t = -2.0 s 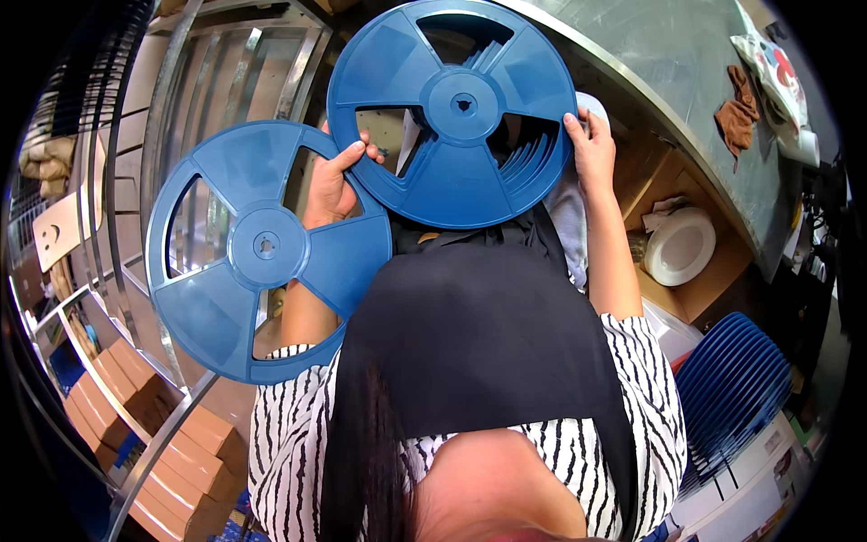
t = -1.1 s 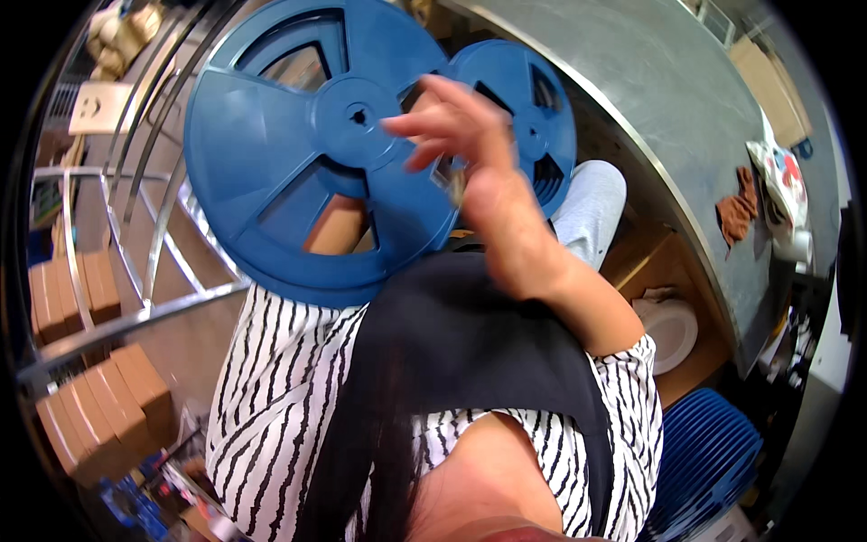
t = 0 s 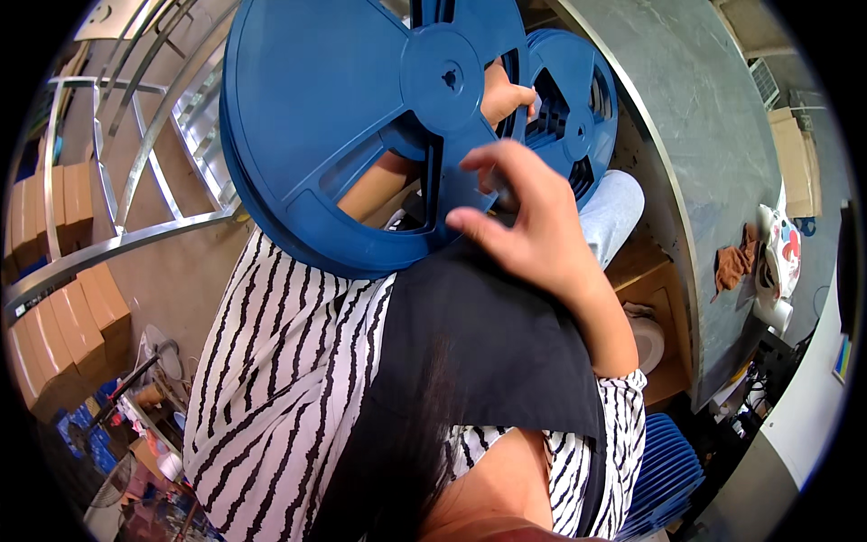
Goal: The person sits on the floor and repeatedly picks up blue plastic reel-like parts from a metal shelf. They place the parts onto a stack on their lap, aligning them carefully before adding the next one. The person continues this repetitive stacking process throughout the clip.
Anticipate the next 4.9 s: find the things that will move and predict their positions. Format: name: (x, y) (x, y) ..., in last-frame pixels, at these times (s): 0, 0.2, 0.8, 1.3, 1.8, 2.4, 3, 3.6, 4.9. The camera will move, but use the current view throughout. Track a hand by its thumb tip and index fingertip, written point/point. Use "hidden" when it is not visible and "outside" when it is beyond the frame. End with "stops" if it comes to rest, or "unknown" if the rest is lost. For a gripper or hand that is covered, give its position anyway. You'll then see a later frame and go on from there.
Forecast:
stack of blue plastic reels: (428, 108) (426, 105) (417, 102) (352, 101) (343, 102) (334, 108) (324, 115) (331, 113) (336, 110)
blue plastic reel: (448, 79) (445, 78) (435, 78) (345, 100) (331, 103) (322, 110) (314, 118) (322, 118) (326, 114)
small metal blade: (501, 187) (498, 166) (480, 169) (616, 182) (596, 170) (615, 183) hidden hidden hidden
left hand: (523, 95)/(523, 89) (524, 95)/(525, 89) (530, 92)/(531, 88) (479, 103)/(483, 100) (473, 108)/(476, 99) (468, 106)/(471, 96) (460, 110)/(464, 93) (472, 114)/(474, 101) (472, 111)/(476, 104)
right hand: (460, 206)/(475, 173) (455, 176)/(467, 167) (442, 176)/(453, 169) (589, 171)/(591, 172) (578, 163)/(578, 169) (596, 173)/(597, 177) (624, 167)/(635, 161) (573, 83)/(573, 80) (630, 153)/(636, 154)

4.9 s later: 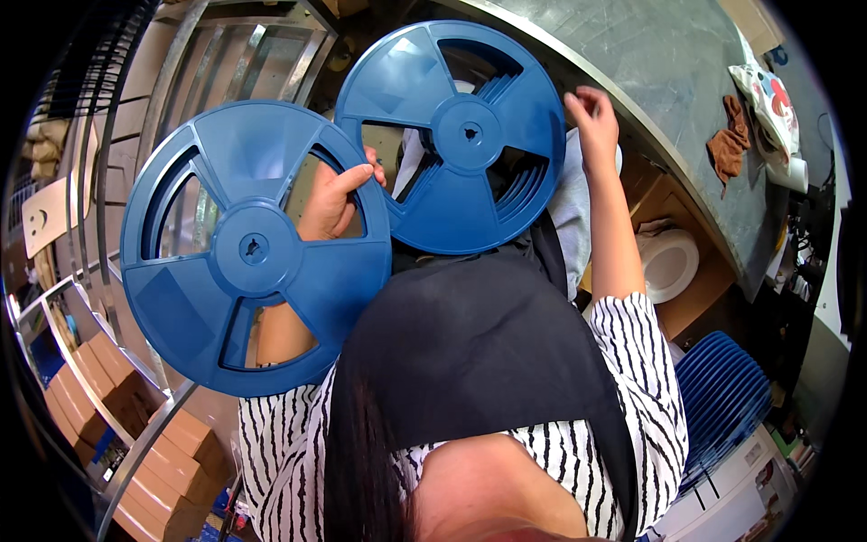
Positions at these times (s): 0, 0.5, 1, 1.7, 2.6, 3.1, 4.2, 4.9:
stack of blue plastic reels: (253, 249) (243, 239) (249, 194) (272, 183) (274, 187) (270, 213) (324, 165) (342, 164)
blue plastic reel: (253, 247) (243, 238) (248, 190) (271, 178) (274, 184) (269, 209) hidden hidden
blue plastic reel: (470, 131) (471, 101) (534, 127) (530, 104) (451, 126) (520, 102) (326, 139) (342, 140)
small metal blade: hidden (628, 156) (732, 195) (712, 177) (710, 198) (630, 167) (359, 262) hidden
left hand: (367, 167)/(369, 154) (358, 148)/(362, 132) (378, 129)/(379, 83) (400, 114)/(392, 78) (393, 111)/(380, 76) (391, 129)/(369, 85) (410, 101)/(409, 101) (409, 109)/(407, 106)
right hand: (560, 95)/(568, 89) (603, 142)/(609, 102) (706, 173)/(719, 97) (691, 159)/(697, 105) (663, 168)/(670, 118) (616, 150)/(619, 139) (390, 258)/(370, 252) (395, 307)/(381, 301)

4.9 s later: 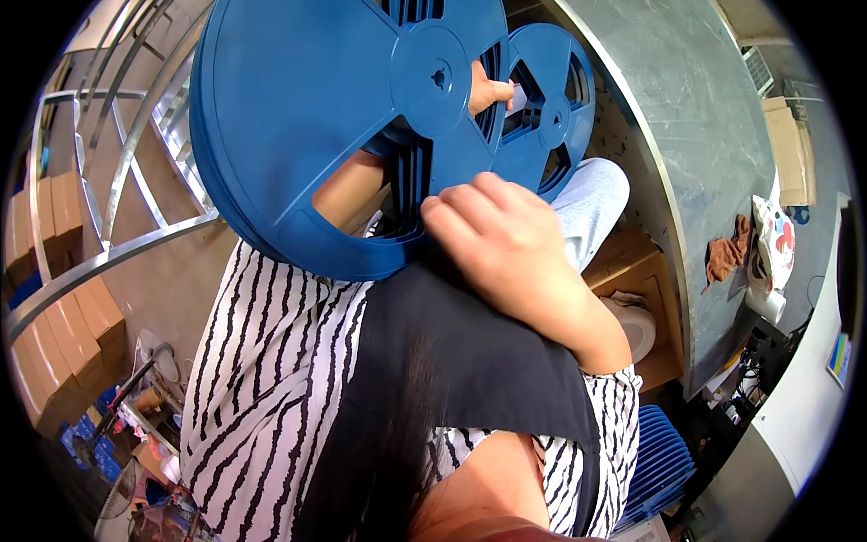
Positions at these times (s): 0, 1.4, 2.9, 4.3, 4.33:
stack of blue plastic reels: (423, 98) (333, 86) (311, 106) (326, 109) (326, 109)
blue plastic reel: (439, 77) (336, 82) (314, 103) (327, 106) (327, 106)
left hand: (509, 87)/(507, 84) (468, 91)/(470, 92) (448, 103)/(451, 101) (460, 110)/(462, 105) (460, 110)/(462, 105)
right hand: (453, 226)/(450, 210) (533, 154)/(539, 154) (556, 150)/(557, 159) (557, 83)/(560, 72) (557, 83)/(560, 72)

